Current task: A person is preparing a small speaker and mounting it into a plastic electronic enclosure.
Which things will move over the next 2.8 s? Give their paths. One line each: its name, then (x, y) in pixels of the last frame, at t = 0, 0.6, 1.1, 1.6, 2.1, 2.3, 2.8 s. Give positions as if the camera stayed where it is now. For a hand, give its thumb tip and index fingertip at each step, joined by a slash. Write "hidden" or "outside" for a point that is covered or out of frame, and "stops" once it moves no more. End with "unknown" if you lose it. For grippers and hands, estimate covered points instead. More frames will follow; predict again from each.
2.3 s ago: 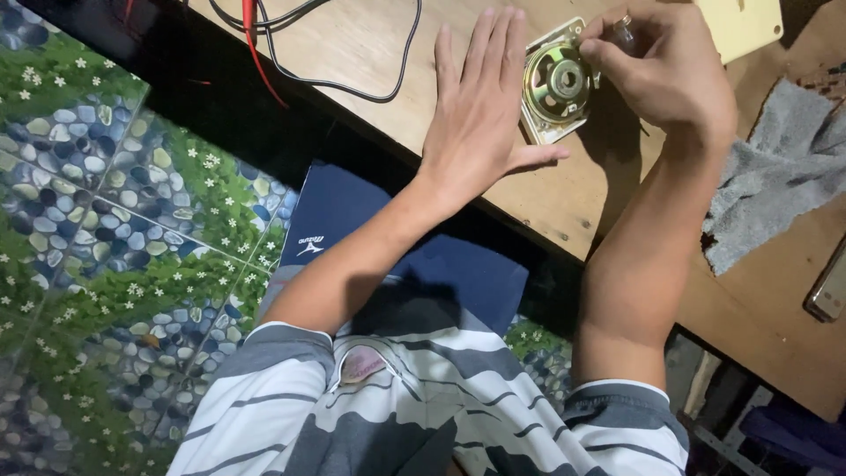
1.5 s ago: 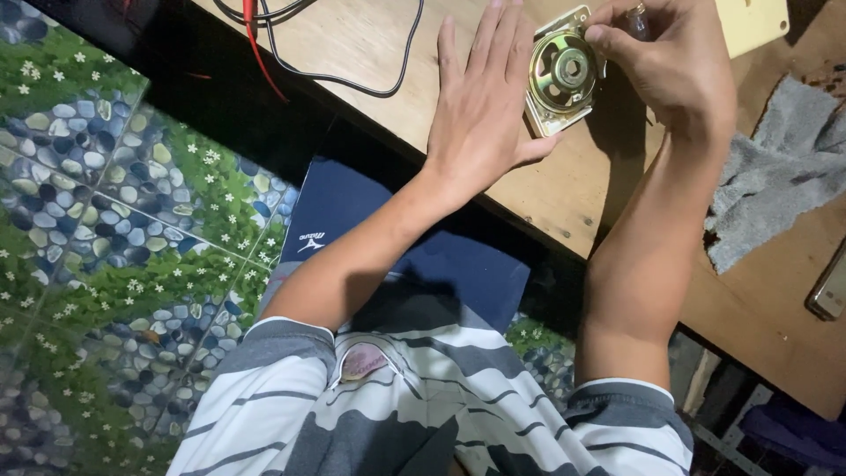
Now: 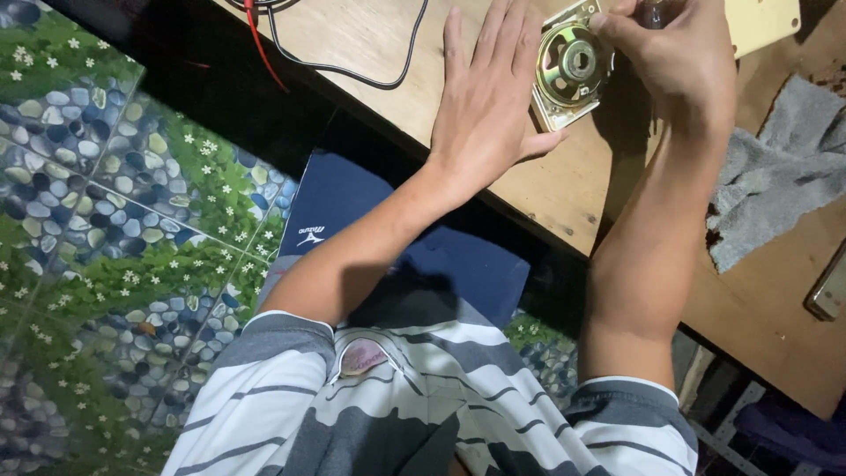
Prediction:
clear-handled tester screwdriver: (653, 16) (646, 16) (673, 42) (680, 13) (662, 7) stops
right hand: (599, 21)/(613, 15) (600, 21)/(609, 9) outside outside outside outside outside

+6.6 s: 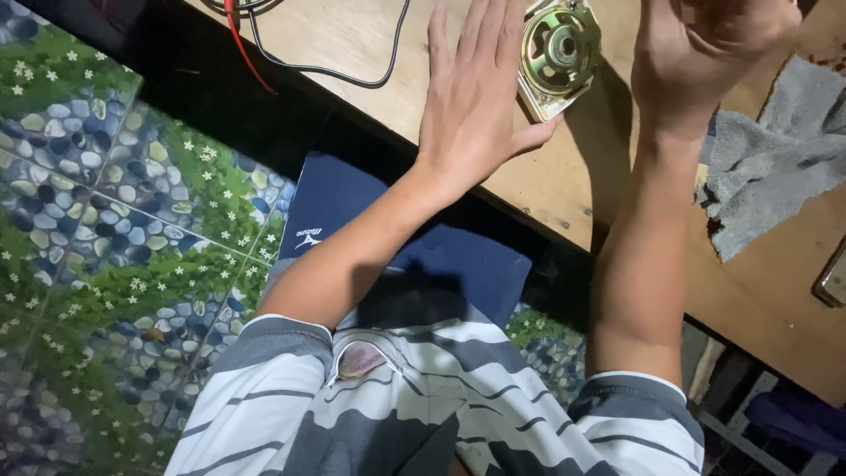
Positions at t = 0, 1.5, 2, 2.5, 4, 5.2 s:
small speaker on a cream faceplate: (559, 54) (555, 54) (554, 55) (549, 61) (553, 77) (546, 83)
cream plastic enclosure box: (779, 1) (779, 1) (779, 1) (779, 1) (779, 1) (708, 19)
clear-handled tester screwdriver: hidden hidden hidden hidden (639, 14) (623, 153)
left hand: (557, 111)/outside (555, 117)/outside (550, 116)/(519, 4) (547, 122)/(514, 5) (548, 134)/(514, 24) (542, 145)/(510, 34)
right hand: outside/(681, 20) outside outside/(637, 39) outside/(636, 37) (639, 4)/outside (668, 59)/(776, 6)

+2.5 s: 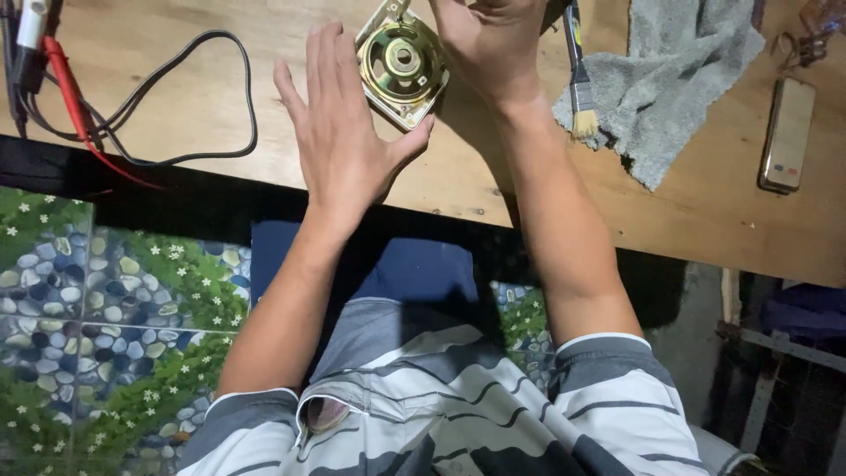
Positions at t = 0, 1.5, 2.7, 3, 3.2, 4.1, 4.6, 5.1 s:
small speaker on a cream faceplate: (402, 66) (414, 79) (413, 86) (414, 86) (417, 83) (409, 76) (411, 83) (410, 90)
cream plastic enclosure box: hidden outside outside outside outside (590, 10) (554, 39) (554, 39)
clear-handled tester screwdriver: hidden (438, 3) (515, 121) stops
left hand: (431, 119)/(344, 32) (438, 129)/(353, 47) (440, 140)/(356, 57) (444, 144)/(356, 56) (436, 137)/(358, 53) (428, 130)/(346, 48) (425, 136)/(356, 56) (425, 139)/(358, 54)
right hand: outside/(456, 20) outside (516, 20)/outside (500, 51)/outside (494, 49)/outside (589, 36)/(609, 14) (574, 83)/(629, 43) (599, 151)/(619, 130)

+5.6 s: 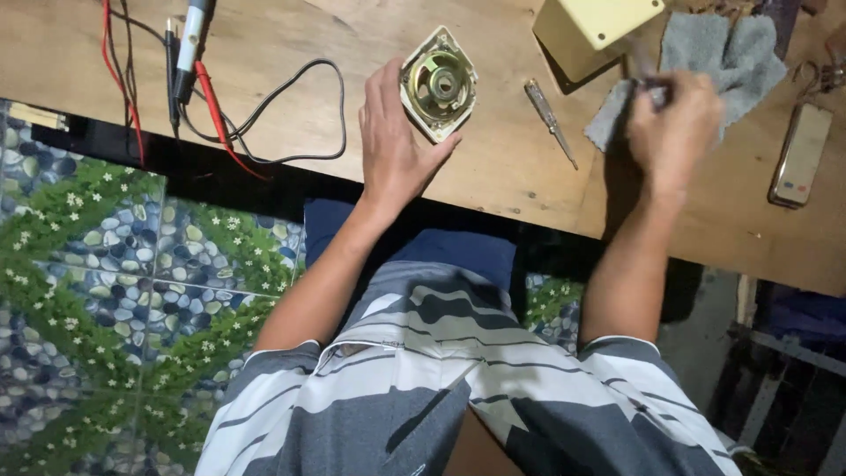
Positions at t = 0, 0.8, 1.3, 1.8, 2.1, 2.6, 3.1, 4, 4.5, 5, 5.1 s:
small speaker on a cream faceplate: (438, 85) (431, 77) (432, 86) (425, 82) (424, 80) (432, 83) (432, 93) (451, 88) (449, 104) (456, 109) (454, 110)
small dark-handled paintbrush: (644, 77) (508, 103) (510, 113) (495, 110) (498, 101) (484, 116) (490, 107) (519, 121) (601, 130) (650, 134) (648, 126)
left hand: (456, 135)/(399, 60) (449, 125)/(388, 55) (446, 131)/(391, 59) (437, 128)/(385, 56) (433, 130)/(386, 56) (426, 136)/(371, 58) (468, 138)/(382, 55) (468, 129)/(398, 48) (482, 141)/(397, 70) (477, 147)/(402, 63) (475, 148)/(403, 64)
right hand: (649, 91)/(665, 80) (489, 105)/(489, 89) (489, 109)/(488, 98) (480, 111)/(470, 98) (482, 101)/(470, 102) (469, 99)/(452, 108) (486, 87)/(464, 104) (508, 100)/(494, 124) (597, 124)/(600, 106) (605, 155)/(693, 110) (602, 135)/(701, 85)

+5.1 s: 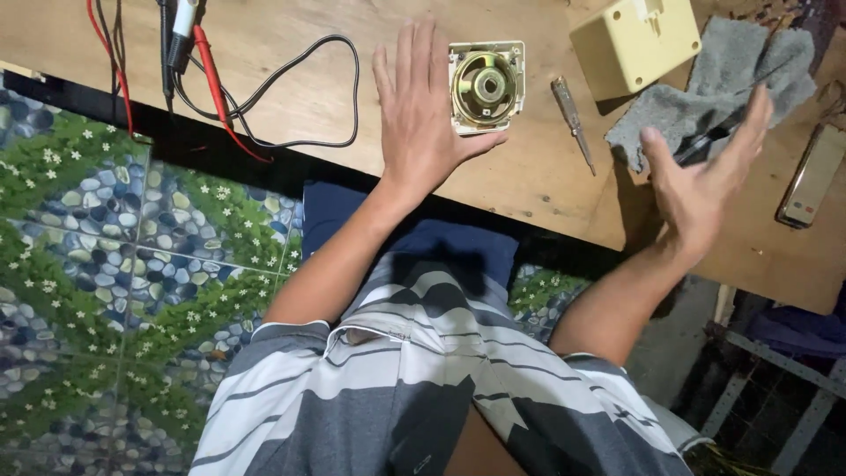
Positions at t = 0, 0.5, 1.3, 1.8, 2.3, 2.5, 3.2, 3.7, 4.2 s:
small speaker on a cream faceplate: (485, 87) (484, 97) (485, 105) (496, 109) (502, 104) stops
cream plastic enclosure box: (636, 45) (623, 42) (647, 62) (640, 63) (641, 73) (632, 92) (558, 141) (536, 173) (604, 150)
left hand: (502, 132)/(438, 30) (494, 160)/(432, 71) (483, 159)/(441, 92) (470, 153)/(448, 158) (487, 201)/(459, 66) (517, 199)/(473, 58) (533, 181)/(536, 171) (528, 172)/(536, 168) (469, 114)/(434, 58)
right hand: (638, 132)/(758, 93) (600, 74)/(689, 21) (720, 99)/(659, 45) (709, 97)/(639, 49) (696, 106)/(660, 57) (660, 123)/(654, 70) (552, 236)/(596, 150) (567, 226)/(643, 124) (691, 176)/(659, 96)

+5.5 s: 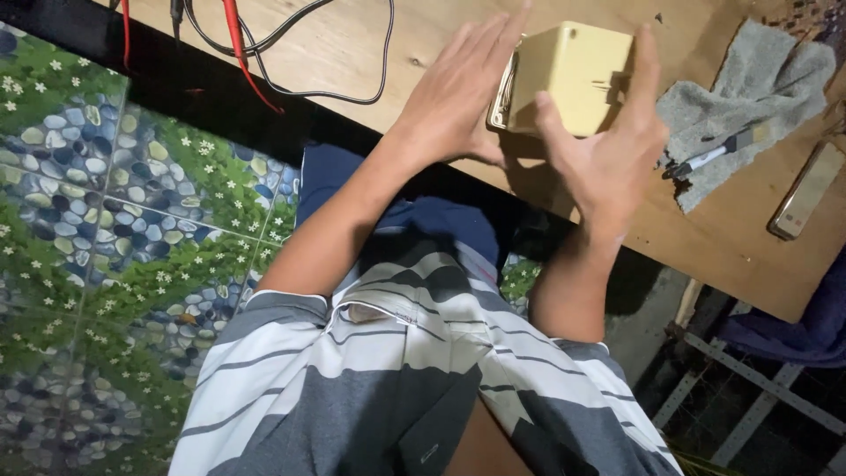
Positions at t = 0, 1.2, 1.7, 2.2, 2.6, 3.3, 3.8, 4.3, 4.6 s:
small speaker on a cream faceplate: (505, 90) (526, 91) (525, 92) (525, 91) (525, 90) (522, 88) (512, 93) (502, 98) hidden
cream plastic enclosure box: (572, 79) (696, 107) (686, 106) (658, 105) (644, 105) (593, 97) (556, 90) stops
left hand: (499, 154)/(521, 7) (500, 144)/(512, 34) (501, 146)/(512, 40) (500, 145)/(511, 40) (500, 146)/(510, 39) (505, 146)/(511, 28) (490, 138)/(512, 27) (495, 146)/(510, 25) (499, 146)/(510, 25)
right hand: (547, 91)/(653, 27) (757, 161)/(725, 88) (743, 160)/(710, 84) (705, 149)/(685, 96) (686, 150)/(660, 153) (575, 120)/(670, 52) (516, 110)/(626, 42) (530, 111)/(630, 42) (528, 114)/(623, 41)

